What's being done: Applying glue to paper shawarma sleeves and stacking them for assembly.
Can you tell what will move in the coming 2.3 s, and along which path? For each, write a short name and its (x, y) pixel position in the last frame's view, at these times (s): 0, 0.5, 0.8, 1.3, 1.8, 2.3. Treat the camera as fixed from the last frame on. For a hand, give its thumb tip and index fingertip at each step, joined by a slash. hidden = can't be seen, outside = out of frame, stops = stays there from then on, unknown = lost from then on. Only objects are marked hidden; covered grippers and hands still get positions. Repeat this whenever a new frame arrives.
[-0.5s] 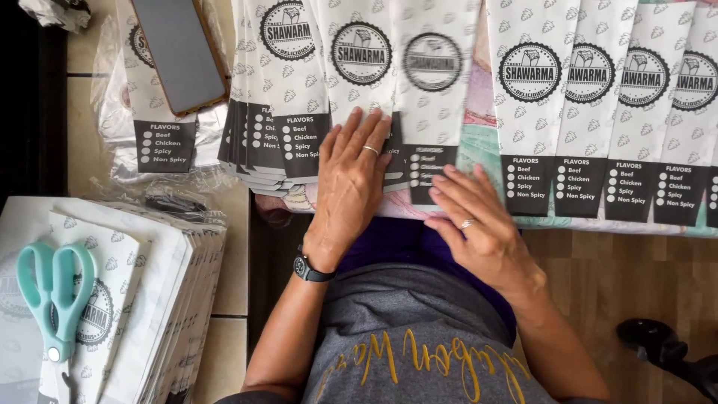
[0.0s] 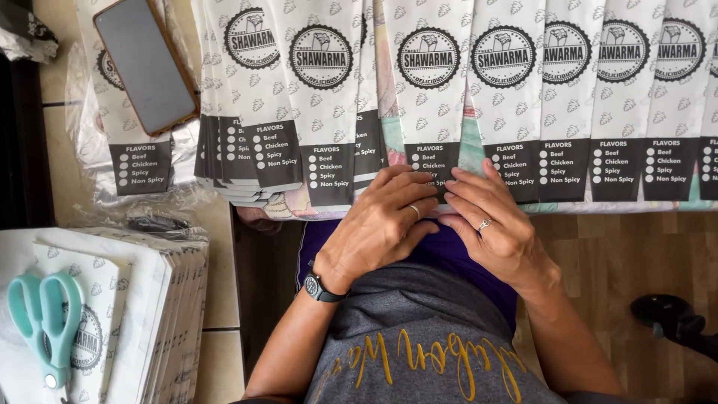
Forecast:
white and black shawarma paper sleeve: (430, 92) (439, 95) (438, 95) (435, 93) (441, 89) (455, 89)
left hand: (442, 221)/(437, 210) (438, 209)/(434, 207) (432, 203)/(437, 197) (441, 203)/(439, 193) (431, 199)/(453, 181) (457, 200)/(473, 181)
right hand: (436, 216)/(443, 196) (445, 207)/(450, 203) (448, 198)/(456, 200) (452, 197)/(453, 195) (539, 183)/(535, 169) (503, 194)/(516, 172)

